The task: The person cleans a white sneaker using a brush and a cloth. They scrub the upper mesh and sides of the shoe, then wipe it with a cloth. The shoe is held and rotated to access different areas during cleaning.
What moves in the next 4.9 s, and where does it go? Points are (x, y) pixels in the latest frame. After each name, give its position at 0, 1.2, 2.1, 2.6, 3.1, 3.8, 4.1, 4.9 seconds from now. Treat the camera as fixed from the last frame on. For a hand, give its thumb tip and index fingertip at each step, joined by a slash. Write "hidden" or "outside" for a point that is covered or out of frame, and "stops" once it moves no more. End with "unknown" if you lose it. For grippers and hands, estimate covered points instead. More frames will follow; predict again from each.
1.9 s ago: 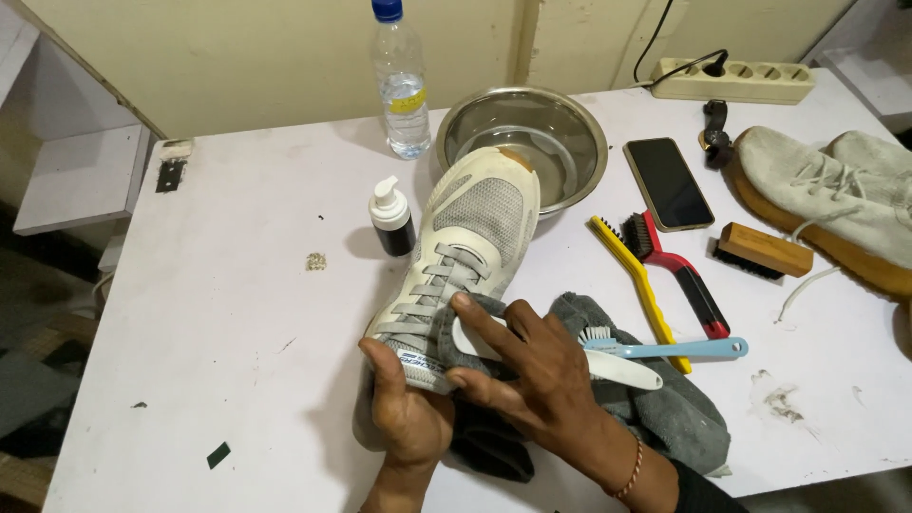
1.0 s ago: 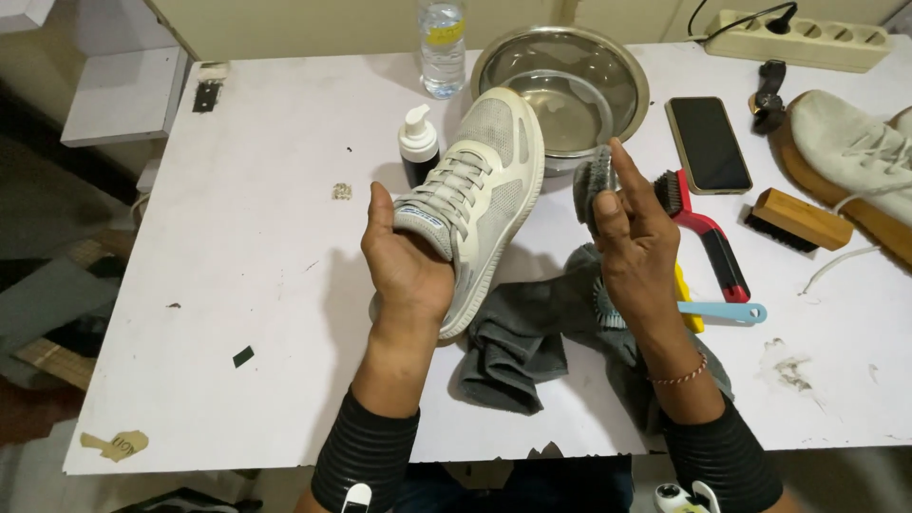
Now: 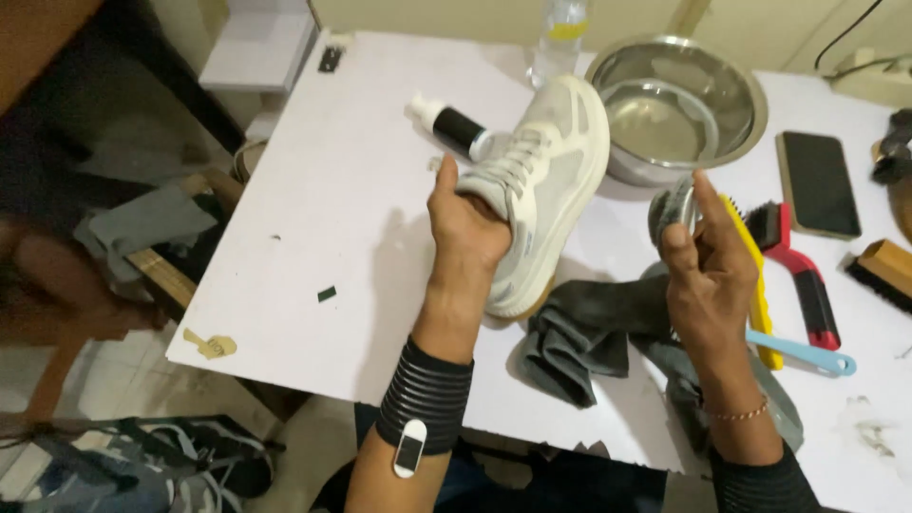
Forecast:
white and grey mesh sneaker: (544, 185) (602, 268) (592, 257) (579, 246) stops
white-handled grey scrub brush: (677, 221) (693, 239) (714, 270) (697, 267) (698, 276) (691, 281) stops
left hand: (450, 150)/(504, 137) (566, 197)/(607, 216) (602, 212)/(573, 283) (597, 312)/(584, 315) unknown
right hand: (677, 224)/(703, 175) (691, 247)/(715, 196) (676, 257)/(711, 199) (662, 256)/(690, 205) (663, 266)/(691, 219) (660, 266)/(688, 221) stops

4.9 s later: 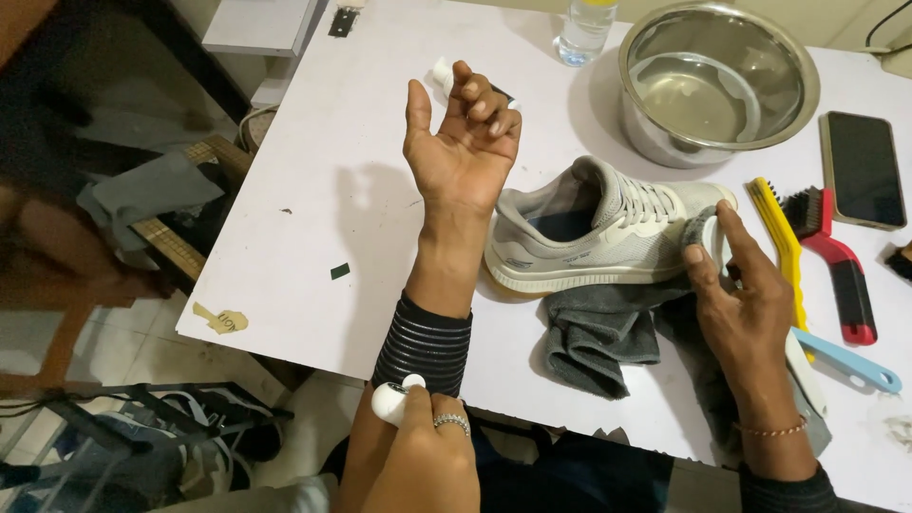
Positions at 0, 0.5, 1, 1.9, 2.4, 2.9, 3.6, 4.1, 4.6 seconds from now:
white and grey mesh sneaker: (610, 228) (610, 228) (610, 228) (633, 224) (648, 222) (653, 212) (637, 195) (669, 186) (684, 168)
white-handled grey scrub brush: (724, 265) (726, 268) (723, 265) (742, 273) (746, 273) (754, 299) (723, 288) (717, 272) (705, 268)
left hand: (417, 82)/(459, 72) (428, 67)/(475, 57) (477, 74)/(525, 82) (669, 118)/(594, 154) (686, 133)/(626, 156) (635, 218)/(644, 190) (591, 216)/(631, 196) (585, 220)/(621, 190) (533, 171)/(653, 162)
right hand: (693, 252)/(726, 203) (693, 255)/(727, 203) (686, 248)/(724, 203) (697, 248)/(735, 199) (693, 253)/(733, 202) (690, 282)/(740, 219) (650, 278)/(695, 216) (649, 286)/(692, 215) (654, 301)/(698, 223)

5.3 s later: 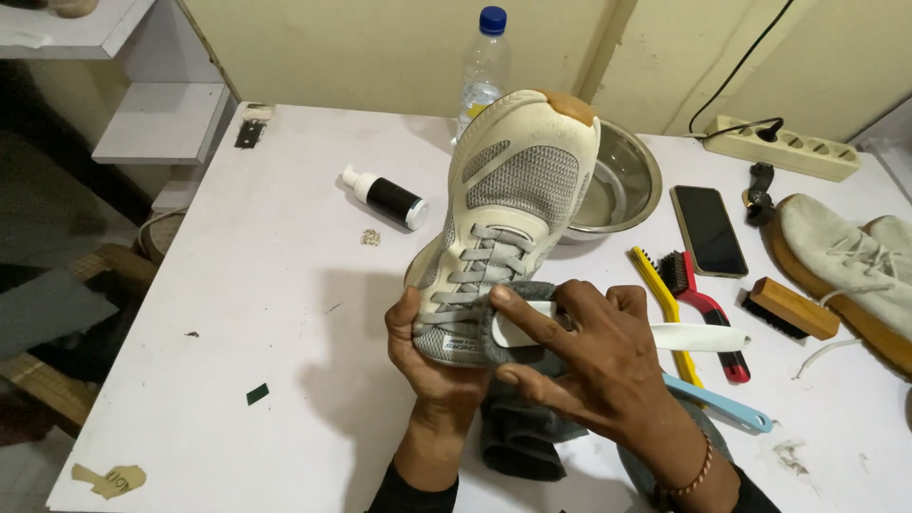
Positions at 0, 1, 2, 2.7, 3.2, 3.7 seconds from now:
white and grey mesh sneaker: (502, 228) (488, 215) (515, 223) (515, 223) (515, 217) (507, 213)
white-handled grey scrub brush: (591, 331) (581, 319) (569, 326) (612, 318) (576, 316) (580, 309)
left hand: (410, 292)/(453, 255) (389, 279)/(452, 240) (411, 279)/(484, 263) (413, 279)/(455, 249) (413, 277)/(449, 266) (402, 278)/(449, 250)
right hand: (504, 368)/(501, 293) (477, 341)/(481, 279) (461, 349)/(466, 287) (487, 332)/(495, 270) (453, 345)/(454, 281) (467, 336)/(471, 267)

